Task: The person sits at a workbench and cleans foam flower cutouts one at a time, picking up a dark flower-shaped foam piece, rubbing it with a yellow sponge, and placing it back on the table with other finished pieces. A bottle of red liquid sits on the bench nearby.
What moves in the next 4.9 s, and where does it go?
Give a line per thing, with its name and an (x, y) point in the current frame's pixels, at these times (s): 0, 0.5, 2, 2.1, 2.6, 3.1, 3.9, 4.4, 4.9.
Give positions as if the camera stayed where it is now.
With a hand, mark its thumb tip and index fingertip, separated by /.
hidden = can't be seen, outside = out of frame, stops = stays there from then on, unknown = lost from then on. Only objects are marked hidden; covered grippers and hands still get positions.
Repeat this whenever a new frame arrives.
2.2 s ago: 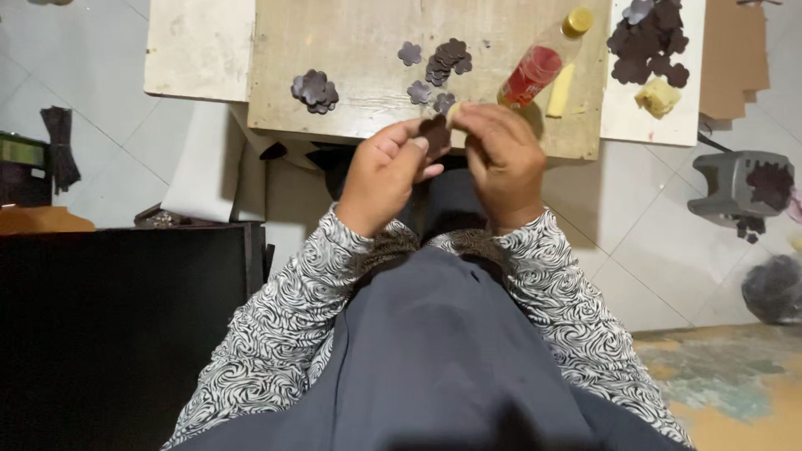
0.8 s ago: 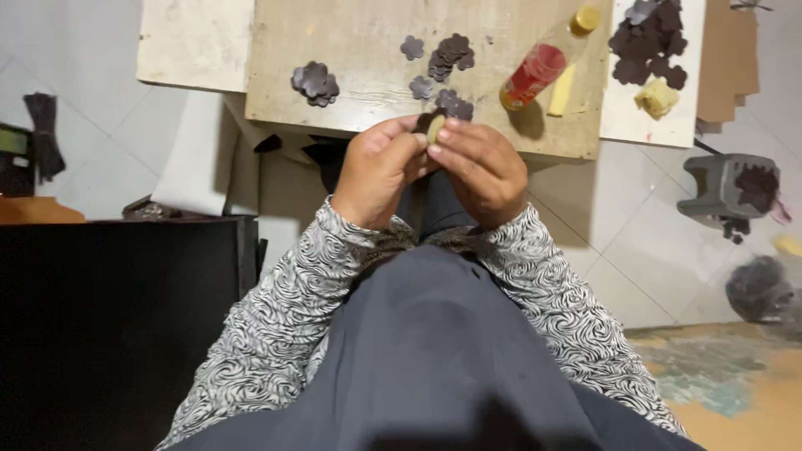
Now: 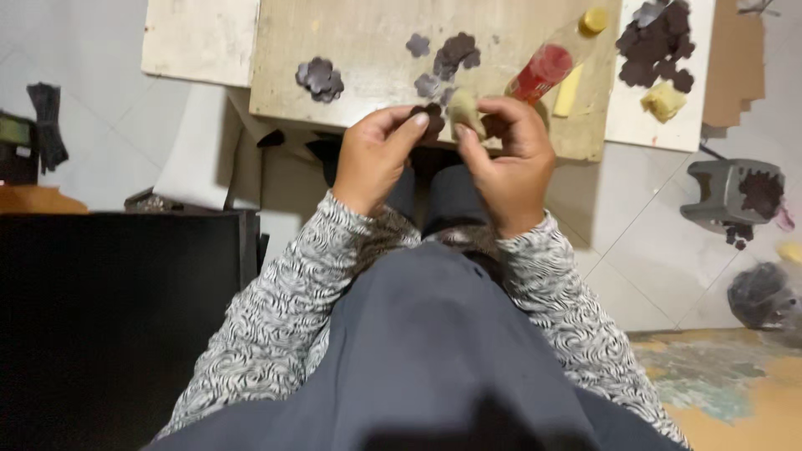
dark brown flower cutout: (429, 121) hidden (436, 139) (435, 138) (431, 128) (425, 125) (435, 125) (430, 122) (432, 139)
small yellow sponge piece: (464, 111) (435, 121) (451, 121) (428, 129) (437, 140) (457, 130) (457, 117) (444, 136) (438, 125)
left hand: (423, 119)/(432, 112) (427, 133)/(435, 131) (430, 134)/(444, 129) (430, 135)/(447, 128) (425, 125)/(443, 127) (412, 127)/(428, 125) (421, 126)/(433, 125) (422, 122)/(437, 123) (429, 138)/(445, 132)
right hand: (463, 132)/(477, 104) (448, 142)/(446, 119) (462, 142)/(459, 120) (452, 145)/(444, 124) (449, 153)/(448, 135) (455, 147)/(454, 129) (472, 137)/(465, 109) (455, 152)/(450, 137) (453, 137)/(446, 114)

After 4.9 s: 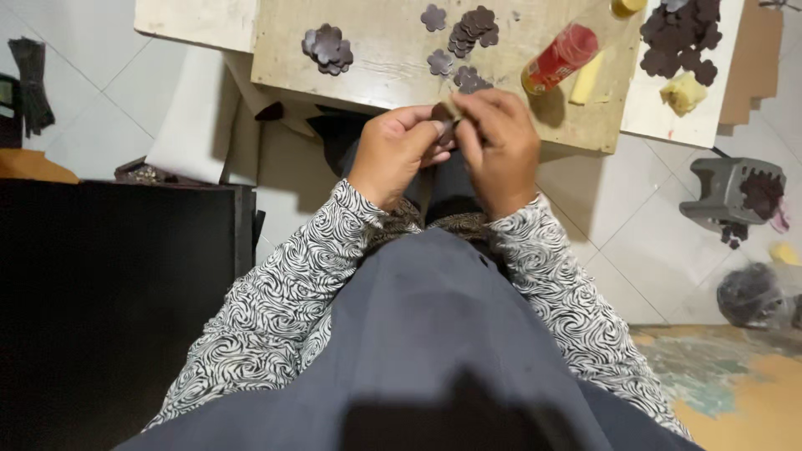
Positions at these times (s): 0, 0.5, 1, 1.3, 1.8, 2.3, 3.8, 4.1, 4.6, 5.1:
dark brown flower cutout: (442, 121) (442, 122) (440, 116) (436, 157) (433, 170) (433, 167) (429, 160) (429, 159) (439, 128) (442, 141)
small yellow sponge piece: (451, 106) (480, 102) (465, 114) (632, 16) outside hidden outside (608, 6) (646, 6) (437, 119)
plastic bottle with red label and yellow cap: (576, 45) (576, 45) (576, 45) (576, 45) (576, 46) (575, 43) (584, 30) (579, 38) (564, 29) (564, 29)
left hand: (440, 120)/(457, 115) (434, 123)/(431, 100) (428, 117)/(433, 108) (429, 154)/(433, 149) (433, 164)/(437, 162) (435, 162)/(438, 161) (430, 155)/(432, 152) (430, 155)/(433, 152) (433, 133)/(443, 126) (438, 143)/(455, 140)
right hand: (466, 121)/(461, 95) (489, 119)/(482, 99) (476, 118)/(467, 103) (625, 36)/(644, 12) (628, 10)/outside (595, 17)/outside outside (602, 22)/outside (638, 21)/outside (466, 138)/(447, 116)

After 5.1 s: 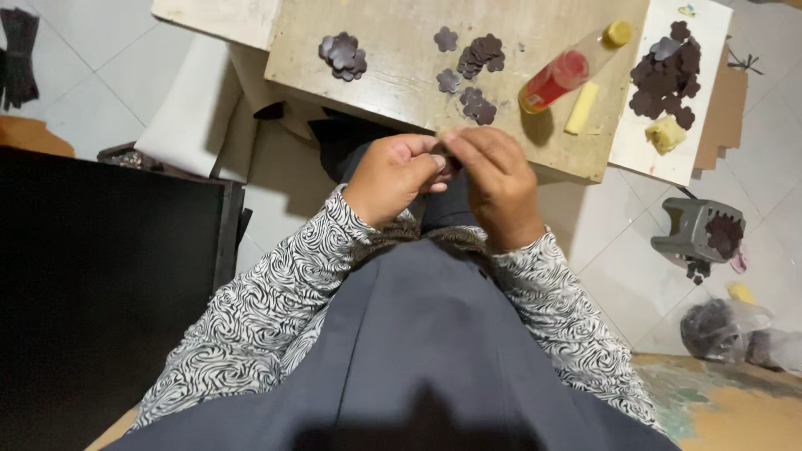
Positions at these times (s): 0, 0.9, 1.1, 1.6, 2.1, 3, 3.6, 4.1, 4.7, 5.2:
dark brown flower cutout: (444, 155) (443, 159) (442, 141) (438, 141) (445, 151) (445, 143) (438, 138) (436, 132) (437, 156) (437, 152)
small yellow sponge piece: (444, 133) (467, 141) (468, 140) (472, 136) (476, 133) (479, 147) (456, 140) (452, 146) (448, 154) (468, 140)
left hand: (440, 156)/(456, 156) (430, 157)/(449, 149) (434, 148)/(454, 149) (427, 151)/(444, 148) (434, 160)/(454, 152) (431, 155)/(448, 147) (428, 146)/(448, 132) (424, 146)/(442, 139) (432, 151)/(438, 112) (426, 152)/(421, 102)
right hand: (468, 153)/(454, 131) (486, 156)/(468, 133) (477, 166)/(460, 155) (470, 163)/(454, 152) (493, 149)/(472, 123) (487, 150)/(487, 129) (485, 161)/(469, 136) (461, 165)/(452, 149) (461, 159)/(462, 141) (478, 154)/(472, 129)

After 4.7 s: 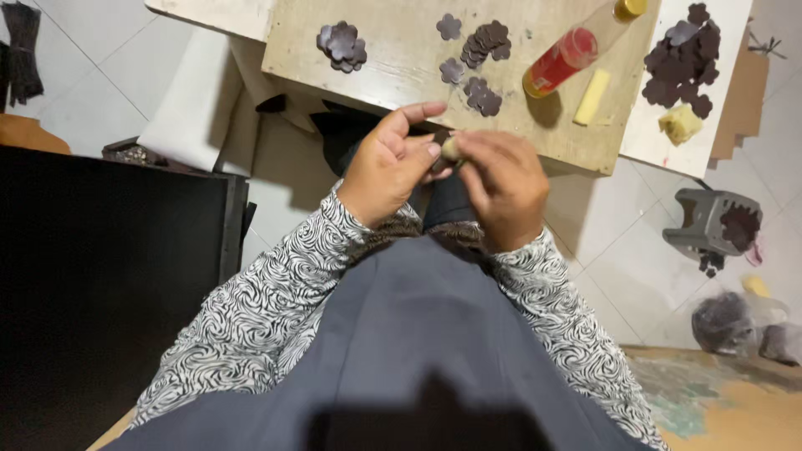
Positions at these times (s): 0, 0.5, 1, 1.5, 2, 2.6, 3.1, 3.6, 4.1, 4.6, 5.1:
dark brown flower cutout: (440, 150) (441, 146) (439, 137) (439, 133) (434, 143) (438, 145) (441, 146) (433, 144) (430, 146) (433, 142) (370, 96)
small yellow sponge piece: (451, 148) (473, 133) (453, 143) (429, 156) (451, 137) (439, 167) (466, 146) (475, 133) (443, 144) (452, 168) (457, 181)
left hand: (435, 145)/(441, 104) (428, 146)/(423, 94) (425, 134)/(428, 95) (421, 135)/(421, 98) (421, 145)/(421, 102) (425, 158)/(420, 88) (432, 157)/(450, 139) (421, 154)/(442, 139) (412, 148)/(442, 139) (414, 145)/(438, 144) (360, 88)/(361, 81)
right hand: (465, 154)/(466, 135) (483, 148)/(476, 122) (463, 164)/(460, 144) (444, 172)/(440, 159) (456, 157)/(453, 136) (461, 173)/(452, 156) (481, 145)/(477, 127) (479, 147)/(477, 123) (456, 164)/(452, 143) (432, 183)/(428, 165) (466, 182)/(460, 170)

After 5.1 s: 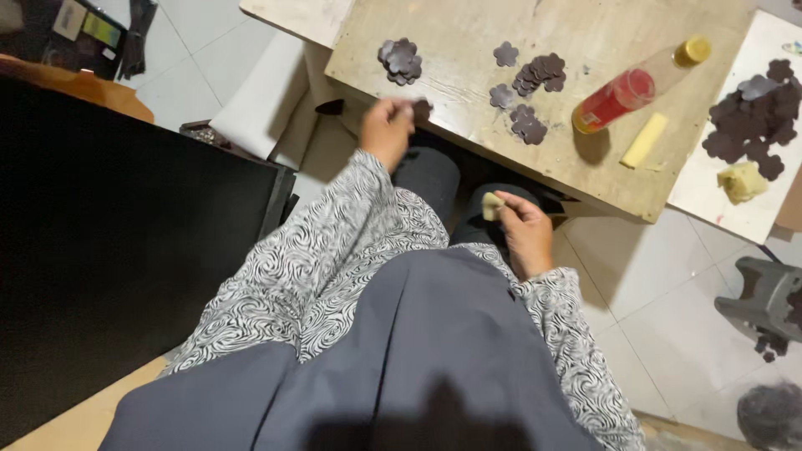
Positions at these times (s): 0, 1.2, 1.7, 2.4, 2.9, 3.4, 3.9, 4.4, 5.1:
dark brown flower cutout: (420, 110) (396, 53) (396, 53) hidden hidden hidden hidden hidden hidden
dark brown flower cutout: (501, 96) (499, 92) (483, 172) (485, 183) stops
small yellow sponge piece: (493, 205) (490, 199) (562, 154) (699, 52) (741, 58) (788, 65) hidden hidden (719, 118)
plastic bottle with red label and yellow cap: (634, 89) (634, 89) (634, 89) (632, 89) (639, 90) (650, 76) outside (757, 108) (647, 136)
left hand: (412, 102)/(415, 95) (496, 103)/(489, 85) (480, 169)/(479, 167) (495, 181)/(499, 186) (500, 180)/(506, 183) (498, 176)/(503, 178) (490, 175)/(487, 172) (488, 182)/(484, 180) (493, 179)/(492, 178)
right hand: (502, 208)/(498, 195) (495, 196)/(494, 183) (572, 166)/(575, 151) (695, 65)/(711, 38) (709, 43)/(726, 23) (773, 40)/(772, 41) (698, 117)/(692, 99) (702, 121)/(688, 104) (708, 122)/(739, 102)

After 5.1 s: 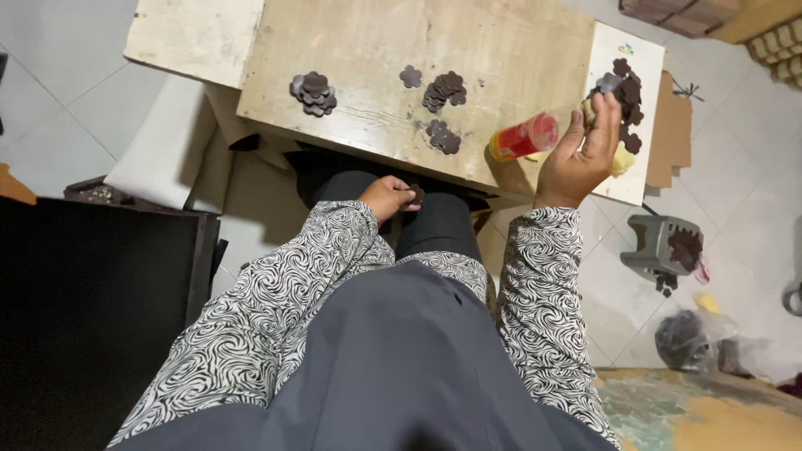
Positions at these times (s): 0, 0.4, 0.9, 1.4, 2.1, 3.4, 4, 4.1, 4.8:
dark brown flower cutout: (415, 194) (417, 192) (413, 184) (422, 171) hidden (387, 168) (391, 176) (394, 184) hidden
small yellow sponge piece: (588, 110) (570, 119) (583, 125) (429, 169) hidden (411, 170) (392, 179) (410, 168) (390, 175)
left hand: (422, 187)/(421, 187) (423, 189)/(424, 185) (414, 183)/(419, 178) (421, 178)/(435, 174) (401, 184)/(418, 174) (377, 175)/(394, 164) (388, 184)/(406, 175) stops
right hand: (581, 114)/(598, 96) (567, 124)/(576, 103) (573, 121)/(586, 105) (437, 177)/(432, 153) (418, 188)/(410, 172) (414, 190)/(414, 175) (409, 191)/(406, 171) (421, 181)/(418, 161) (404, 190)/(401, 171)

